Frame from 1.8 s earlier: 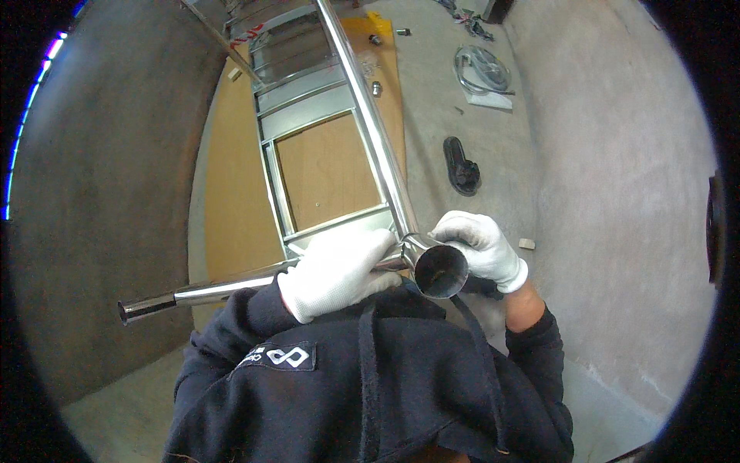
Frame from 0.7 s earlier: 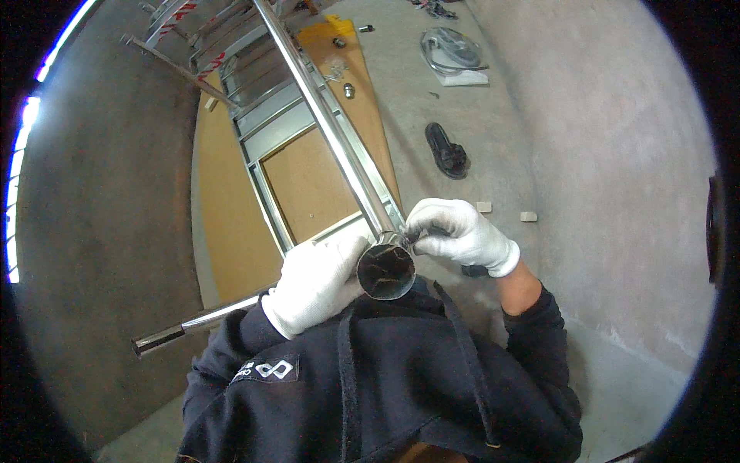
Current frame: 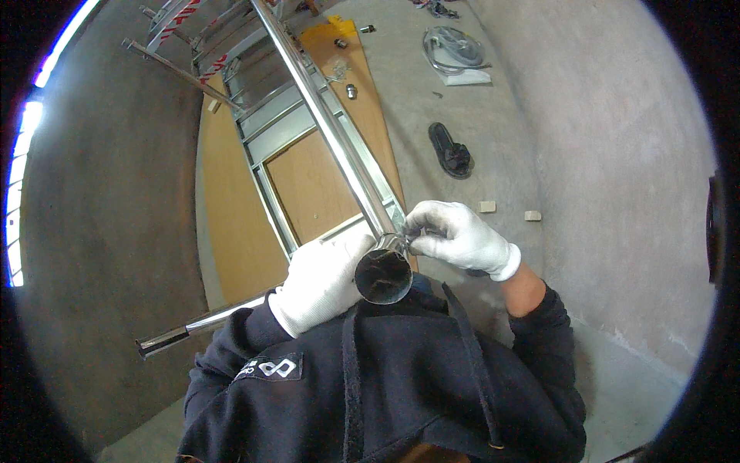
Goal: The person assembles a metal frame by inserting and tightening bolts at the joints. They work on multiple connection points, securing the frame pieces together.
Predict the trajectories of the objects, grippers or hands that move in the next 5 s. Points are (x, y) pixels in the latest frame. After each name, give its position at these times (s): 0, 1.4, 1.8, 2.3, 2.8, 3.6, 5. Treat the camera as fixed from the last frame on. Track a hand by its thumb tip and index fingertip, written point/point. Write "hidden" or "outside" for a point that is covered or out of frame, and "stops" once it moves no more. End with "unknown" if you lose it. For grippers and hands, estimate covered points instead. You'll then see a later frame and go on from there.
small L-shaped metal hex key: (416, 236) (439, 239) (481, 203) (464, 109) (427, 205) (395, 222) (397, 220)
left hand: (375, 268)/(381, 244) (374, 287)/(374, 232) (337, 241)/(350, 195) (436, 168)/(430, 171) (389, 193)/(384, 182) (391, 271)/(366, 221) (386, 275)/(372, 220)
right hand: (410, 245)/(406, 235) (449, 222)/(433, 218) (493, 172)/(471, 148) (434, 110)/(425, 80) (429, 221)/(429, 180) (398, 228)/(389, 219) (402, 222)/(394, 233)

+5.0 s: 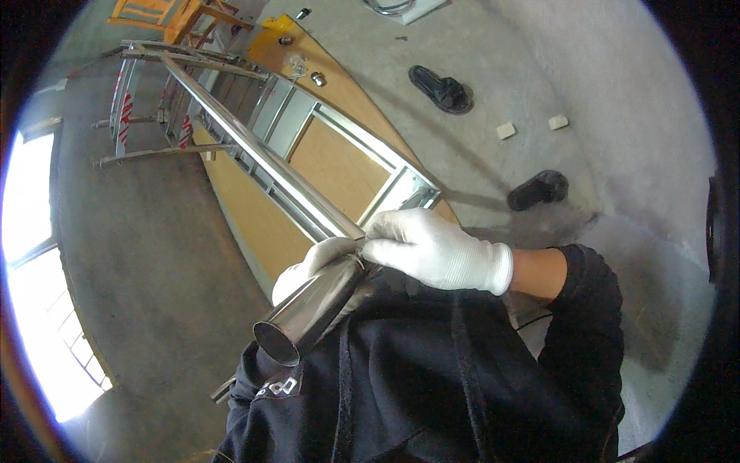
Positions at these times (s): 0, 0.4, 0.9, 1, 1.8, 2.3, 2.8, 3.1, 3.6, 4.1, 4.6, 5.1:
small L-shaped metal hex key: (363, 245) (367, 242) (378, 250) (381, 252) (399, 266) (392, 267) (385, 269) (381, 269) (369, 247) (354, 246) (348, 252) (356, 254)
left hand: (374, 293)/(347, 247) (370, 286)/(351, 244) (377, 287)/(352, 247) (373, 283)/(353, 248) (375, 288)/(350, 248) (377, 298)/(346, 252) (367, 286)/(340, 255) (371, 290)/(341, 254) (368, 300)/(344, 246) (360, 292)/(350, 251) (360, 297)/(331, 245) (363, 301)/(324, 248)
right hand: (364, 250)/(368, 254) (374, 250)/(374, 242) (383, 252)/(368, 240) (383, 250)/(367, 237) (371, 240)/(377, 258) (383, 254)/(372, 241) (377, 251)/(368, 237) (361, 256)/(373, 269) (384, 251)/(374, 240) (379, 248)/(361, 238) (375, 253)/(358, 244) (378, 252)/(363, 245)

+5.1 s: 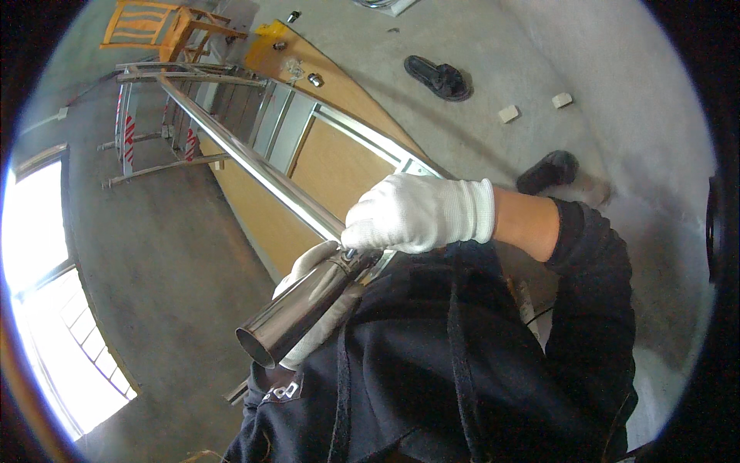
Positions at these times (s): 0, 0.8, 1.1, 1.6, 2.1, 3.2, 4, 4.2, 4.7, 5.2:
small L-shaped metal hex key: (349, 252) (350, 253) (351, 252) (351, 248) (351, 245) hidden (359, 235) (361, 250) (352, 254) (354, 254)
left hand: (362, 297)/(323, 247) (359, 296)/(320, 249) (359, 296)/(318, 250) (356, 297)/(318, 250) (349, 307)/(306, 254) (349, 302)/(305, 259) (368, 287)/(337, 255) (359, 286)/(346, 267) (341, 284)/(343, 269) (344, 285)/(341, 267)
right hand: (371, 250)/(356, 243) (371, 251)/(355, 241) (369, 253)/(361, 241) (371, 253)/(356, 242) (365, 250)/(356, 234) (350, 255)/(350, 242) (364, 240)/(374, 237) (376, 253)/(367, 242) (376, 246)/(357, 243) (373, 245)/(360, 239)

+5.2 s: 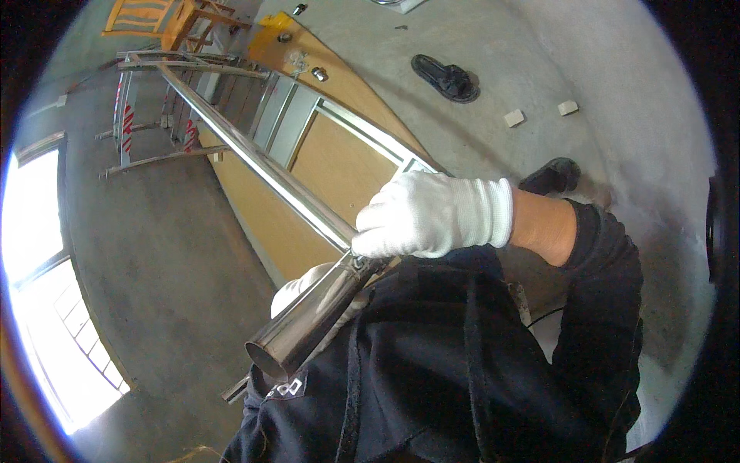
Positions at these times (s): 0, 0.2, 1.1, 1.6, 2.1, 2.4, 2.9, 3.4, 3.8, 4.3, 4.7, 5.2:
small L-shaped metal hex key: (361, 259) (362, 259) (388, 287) (401, 273) (365, 256) (374, 266) (391, 284) (367, 261) (361, 256) (374, 265) (386, 273) (400, 283)
left hand: (348, 289)/(344, 270) (350, 292)/(342, 270) (348, 287)/(353, 272) (349, 284)/(353, 262) (369, 291)/(346, 259) (368, 292)/(348, 260) (352, 287)/(346, 259) (361, 285)/(352, 262) (365, 291)/(352, 266) (371, 291)/(349, 261) stops
right hand: (380, 251)/(367, 244) (382, 254)/(368, 249) (358, 261)/(371, 287) (370, 250)/(382, 266) (384, 258)/(367, 246) (375, 258)/(364, 251) (360, 261)/(375, 285) (379, 268)/(369, 253) (374, 262)/(366, 250) (382, 254)/(369, 248) (368, 265)/(367, 253) (365, 261)/(381, 281)

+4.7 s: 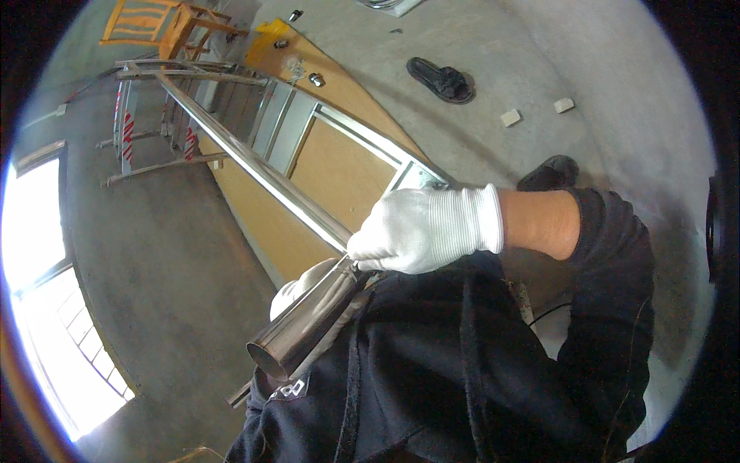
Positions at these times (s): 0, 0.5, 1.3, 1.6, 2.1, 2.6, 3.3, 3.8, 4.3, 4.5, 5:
small L-shaped metal hex key: (383, 274) (398, 283) (371, 254) (371, 255) (381, 256) (391, 258) (387, 258) (381, 258) (390, 263) (394, 266) (404, 272)
left hand: (365, 296)/(343, 269) (370, 297)/(353, 270) (354, 289)/(354, 266) (364, 295)/(356, 269) (356, 290)/(353, 269) (368, 288)/(365, 269) (378, 294)/(371, 272) (375, 284)/(363, 255) (384, 305)/(344, 265) (382, 305)/(344, 264) (381, 299)/(346, 263)
right hand: (366, 267)/(364, 255) (362, 263)/(379, 283) (391, 252)/(372, 243) (389, 251)/(370, 242) (372, 264)/(389, 267) (392, 248)/(393, 258) (400, 260)/(382, 252) (398, 250)/(377, 247) (393, 251)/(373, 246) (392, 252)/(375, 246) (368, 255)/(388, 270)

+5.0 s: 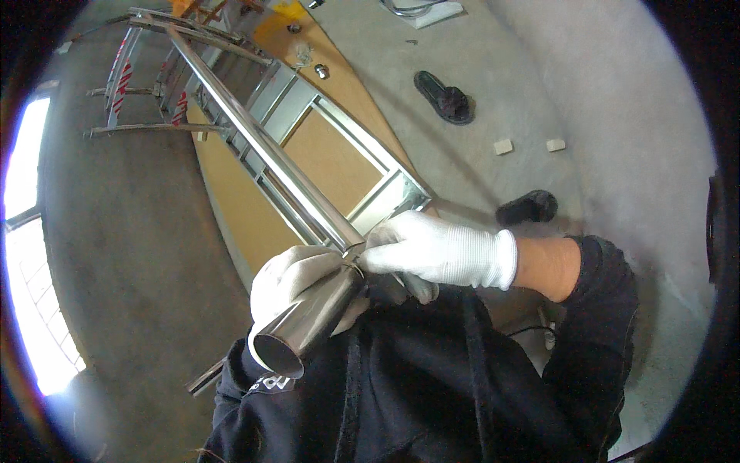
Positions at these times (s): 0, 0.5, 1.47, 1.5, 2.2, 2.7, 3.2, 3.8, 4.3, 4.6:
small L-shaped metal hex key: (397, 279) (366, 257) hidden hidden (371, 253) (381, 268) (392, 283) (366, 258) stops
left hand: (367, 305)/(337, 260) (364, 289)/(333, 264) (349, 300)/(332, 257) (346, 302)/(331, 259) (344, 294)/(336, 275) (339, 286)/(333, 278) (330, 286)/(336, 276) stops
right hand: (363, 256)/(378, 274) (383, 265)/(372, 251) (363, 261)/(371, 263) (362, 262)/(367, 257) (391, 257)/(373, 240) (383, 259)/(369, 242) (356, 262)/(373, 283) (374, 265)/(374, 252) (380, 262)/(367, 249) (370, 272)/(378, 259)

